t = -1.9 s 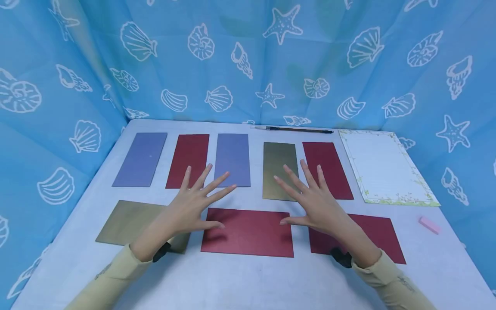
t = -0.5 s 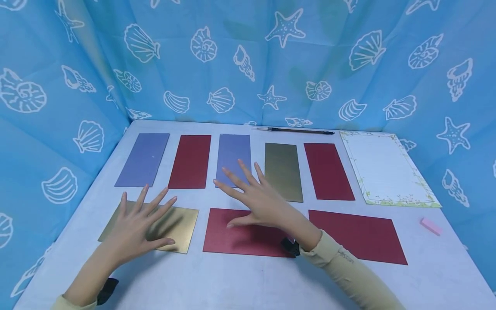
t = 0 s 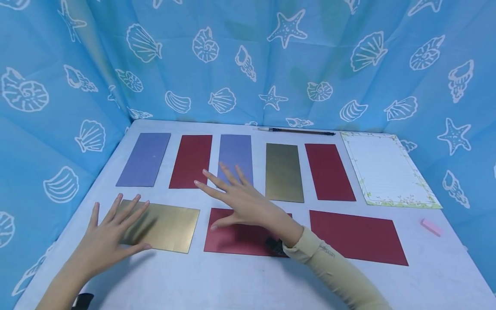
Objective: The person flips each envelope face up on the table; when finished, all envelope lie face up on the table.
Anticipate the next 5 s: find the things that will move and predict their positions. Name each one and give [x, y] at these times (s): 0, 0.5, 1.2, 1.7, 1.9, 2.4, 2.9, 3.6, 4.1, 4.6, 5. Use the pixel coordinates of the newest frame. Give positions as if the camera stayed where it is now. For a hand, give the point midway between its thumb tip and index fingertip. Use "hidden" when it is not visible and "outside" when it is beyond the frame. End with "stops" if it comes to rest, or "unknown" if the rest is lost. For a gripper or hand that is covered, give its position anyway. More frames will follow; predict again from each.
gold envelope: [150, 226] [150, 226] [150, 226] [153, 226] [152, 225] [152, 227] [151, 226] [146, 225] [142, 223] stops
left hand: [159, 222] [134, 222] [126, 224] [128, 224] [128, 226] [128, 229] [127, 226] [116, 221] [109, 215] [101, 209] [102, 209]
right hand: [210, 204] [191, 208] [184, 234] [190, 237] [191, 237] [191, 239] [191, 238] [187, 236] [185, 233] [184, 223] [187, 209]

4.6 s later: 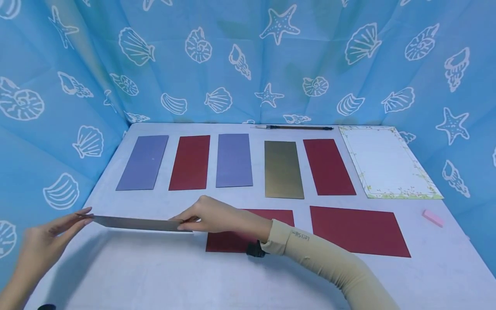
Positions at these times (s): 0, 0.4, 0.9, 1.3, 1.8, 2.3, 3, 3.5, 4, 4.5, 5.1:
gold envelope: [139, 223] [142, 222] [147, 220] [149, 223] [153, 227] [154, 229] stops
left hand: [100, 213] [101, 214] [113, 207] [117, 207] [128, 209] [133, 211] [133, 211] [132, 213] [132, 233] [134, 237] [143, 230]
right hand: [183, 224] [186, 210] [188, 201] [191, 204] [194, 211] [197, 215] [197, 216] [196, 218] [203, 241] [203, 242] [209, 235]

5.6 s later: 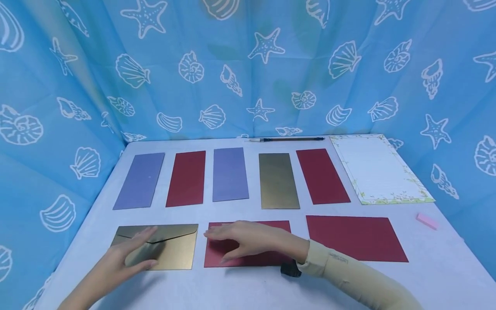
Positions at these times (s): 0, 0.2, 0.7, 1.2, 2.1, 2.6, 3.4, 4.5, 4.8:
red envelope: [250, 244] [250, 244] [250, 244] [250, 244] [250, 244] [249, 244] [251, 236] stops
left hand: [166, 240] [178, 239] [200, 244] [214, 247] [221, 246] [221, 248] [216, 241] [214, 223] [216, 221]
right hand: [219, 245] [225, 244] [246, 238] [269, 238] [289, 247] [289, 250] [297, 237] [294, 217] [292, 212]

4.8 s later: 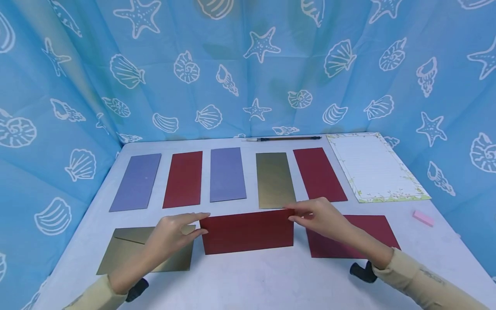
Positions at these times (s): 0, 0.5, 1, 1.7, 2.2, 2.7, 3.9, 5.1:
red envelope: [248, 232] [248, 230] [249, 236] [250, 244] stops
left hand: [213, 222] [214, 218] [217, 218] [220, 227] [220, 228] [223, 248] [255, 249] [298, 252]
right hand: [289, 212] [284, 213] [283, 217] [283, 226] [285, 234] [290, 249] [314, 242] [357, 237]

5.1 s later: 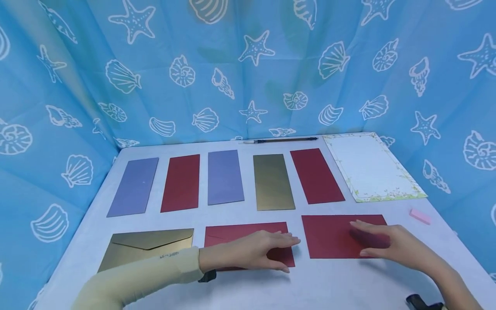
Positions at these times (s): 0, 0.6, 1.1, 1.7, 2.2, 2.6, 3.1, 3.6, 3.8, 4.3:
red envelope: [350, 236] [350, 236] [350, 236] [350, 237] [354, 235] [358, 229] [360, 224] [358, 233] [359, 234] [355, 231]
left hand: [296, 253] [313, 246] [320, 243] [321, 242] [323, 239] [324, 238] [323, 225] [323, 220] [322, 220] [318, 214]
right hand: [354, 236] [370, 238] [375, 240] [376, 243] [385, 238] [394, 231] [399, 222] [399, 218] [397, 219] [389, 215]

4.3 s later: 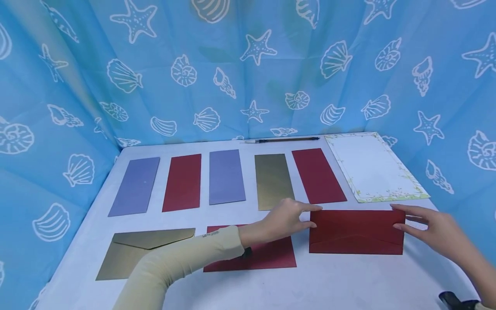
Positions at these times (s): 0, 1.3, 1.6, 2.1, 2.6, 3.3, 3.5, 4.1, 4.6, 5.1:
red envelope: [357, 232] [350, 238] stops
left hand: [320, 214] [312, 221] [313, 225] [311, 249] [310, 248] [307, 225] [304, 218] [303, 205] [309, 198] [312, 192]
right hand: [392, 216] [377, 236] [378, 234] [378, 245] [378, 248] [376, 222] [371, 214] [357, 199] [349, 190] [340, 186]

